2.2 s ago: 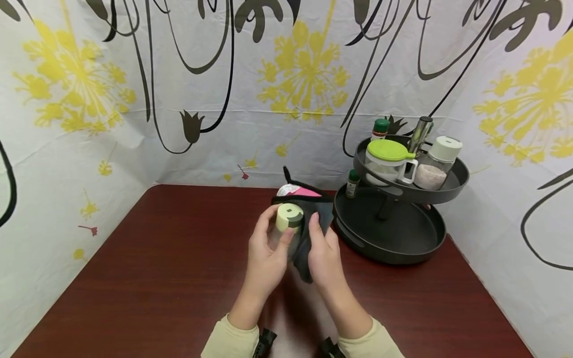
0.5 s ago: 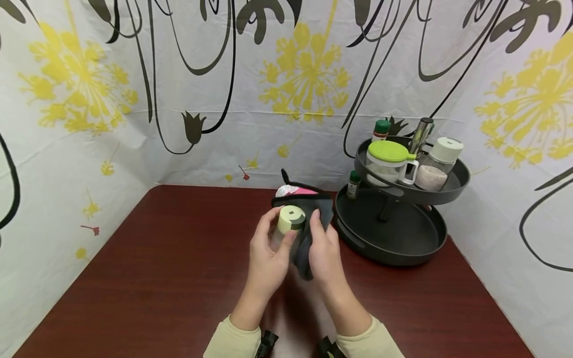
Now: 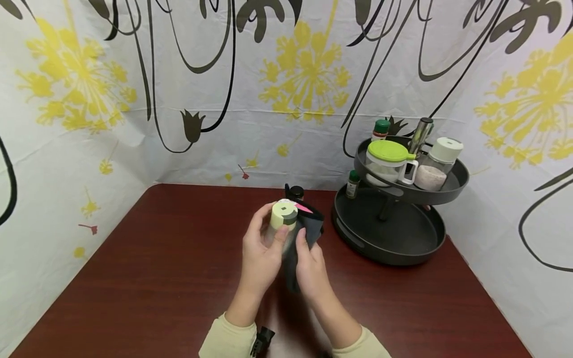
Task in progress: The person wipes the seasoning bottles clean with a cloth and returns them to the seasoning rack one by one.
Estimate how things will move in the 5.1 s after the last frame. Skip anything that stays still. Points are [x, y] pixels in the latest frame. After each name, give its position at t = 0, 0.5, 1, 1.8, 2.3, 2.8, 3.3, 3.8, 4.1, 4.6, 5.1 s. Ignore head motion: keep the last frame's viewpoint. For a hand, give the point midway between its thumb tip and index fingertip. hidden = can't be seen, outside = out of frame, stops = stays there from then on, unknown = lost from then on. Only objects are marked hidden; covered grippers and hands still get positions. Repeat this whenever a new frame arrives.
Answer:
white seasoning shaker with pale yellow cap: [284, 225] [291, 227] [289, 225] [288, 224] [293, 227] [290, 226] [286, 223] [297, 229] [292, 225] [295, 228] [287, 225]
dark gray and pink cloth: [303, 239] [311, 219] [306, 239] [308, 237] [315, 221] [308, 239] [307, 226] [318, 219] [314, 235] [319, 220] [306, 250]
left hand: [289, 215] [295, 216] [294, 215] [294, 214] [299, 217] [295, 214] [290, 212] [301, 219] [296, 213] [299, 218] [289, 209]
right hand: [303, 224] [317, 206] [309, 222] [310, 225] [321, 208] [311, 223] [309, 221] [324, 208] [314, 226] [323, 210] [308, 226]

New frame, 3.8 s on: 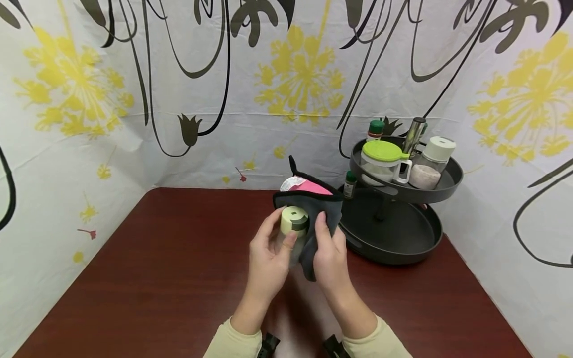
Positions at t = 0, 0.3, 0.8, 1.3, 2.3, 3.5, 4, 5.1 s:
white seasoning shaker with pale yellow cap: [294, 230] [289, 226] [291, 229] [283, 226] [278, 225] [286, 226] [281, 227] [290, 232]
dark gray and pink cloth: [313, 220] [310, 235] [314, 220] [303, 251] [302, 243] [306, 225] [301, 245] [311, 225]
left hand: [297, 220] [292, 214] [295, 219] [285, 210] [287, 213] [291, 215] [287, 212] [296, 220]
right hand: [320, 208] [310, 226] [319, 210] [305, 227] [300, 232] [311, 208] [303, 225] [317, 211]

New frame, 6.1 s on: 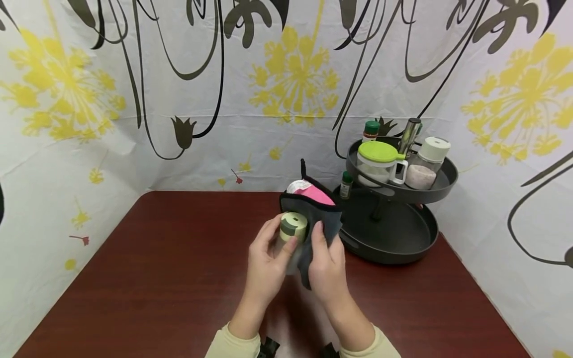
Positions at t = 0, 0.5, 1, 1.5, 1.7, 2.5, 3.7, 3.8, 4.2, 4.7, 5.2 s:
white seasoning shaker with pale yellow cap: [293, 236] [279, 236] [282, 237] [282, 232] [278, 233] [277, 234] [286, 235] [285, 233] [289, 237] [280, 235] [280, 236]
dark gray and pink cloth: [315, 225] [301, 254] [301, 258] [306, 237] [303, 244] [300, 250] [306, 228] [307, 234] [308, 227] [302, 250] [304, 242]
left hand: [298, 225] [280, 216] [295, 224] [295, 221] [289, 218] [285, 218] [299, 225] [296, 222] [299, 224] [289, 219] [285, 218]
right hand: [319, 215] [301, 239] [310, 229] [300, 235] [301, 238] [299, 233] [304, 222] [303, 228] [308, 221] [302, 235] [299, 233]

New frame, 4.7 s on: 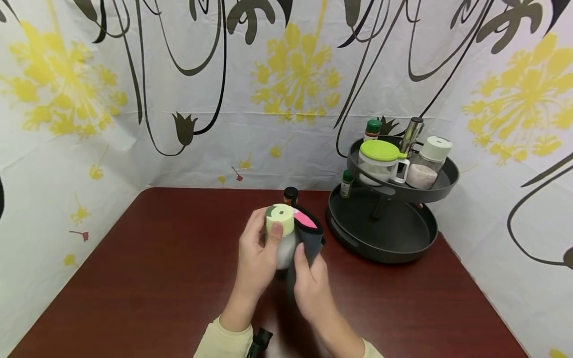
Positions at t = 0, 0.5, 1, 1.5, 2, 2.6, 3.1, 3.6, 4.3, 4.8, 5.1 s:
white seasoning shaker with pale yellow cap: [281, 233] [281, 233] [280, 230] [283, 231] [277, 230] [281, 232] [270, 227] [273, 230] [273, 228] [283, 228] [277, 227]
dark gray and pink cloth: [304, 248] [305, 239] [302, 261] [306, 253] [300, 262] [301, 265] [297, 265] [298, 260] [299, 265] [302, 257] [311, 256]
left hand: [291, 216] [287, 216] [291, 217] [291, 218] [288, 218] [291, 221] [278, 216] [281, 219] [281, 216] [291, 216] [287, 215]
right hand: [303, 233] [301, 231] [306, 228] [311, 229] [310, 238] [311, 237] [317, 229] [313, 228] [312, 232] [316, 225] [330, 222]

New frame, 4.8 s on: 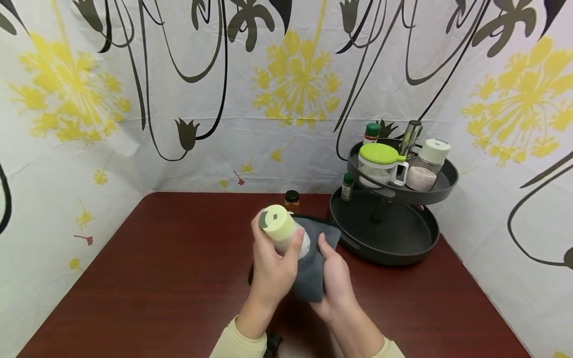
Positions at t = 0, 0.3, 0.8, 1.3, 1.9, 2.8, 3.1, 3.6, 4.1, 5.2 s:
white seasoning shaker with pale yellow cap: [284, 231] [278, 229] [268, 225] [282, 228] [274, 223] [276, 229] [293, 233] [285, 231] [279, 228] [276, 227]
dark gray and pink cloth: [304, 260] [312, 258] [299, 265] [306, 259] [306, 253] [312, 252] [313, 247] [313, 245] [310, 253] [304, 259]
left hand: [292, 219] [287, 218] [275, 212] [290, 216] [283, 212] [286, 218] [299, 221] [294, 220] [290, 219] [287, 216]
right hand: [317, 228] [330, 224] [314, 231] [319, 228] [322, 224] [334, 219] [321, 219] [331, 215] [324, 222] [316, 225]

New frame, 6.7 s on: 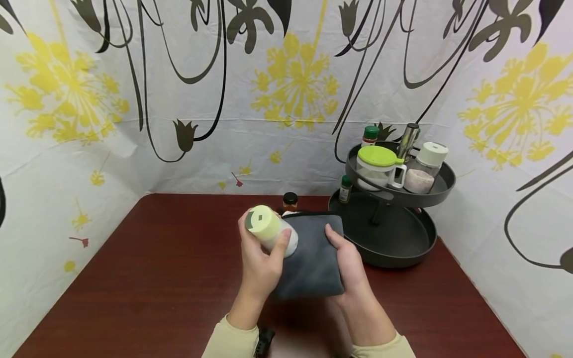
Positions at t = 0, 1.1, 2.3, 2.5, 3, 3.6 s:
white seasoning shaker with pale yellow cap: [271, 231] [282, 231] [269, 232] [276, 228] [340, 207] [353, 221]
dark gray and pink cloth: [307, 256] [309, 253] [332, 266] [353, 275] [370, 295] [368, 295]
left hand: [282, 220] [292, 221] [277, 220] [285, 215] [352, 202] [363, 216]
right hand: [324, 223] [320, 223] [344, 240] [358, 251] [371, 279] [370, 278]

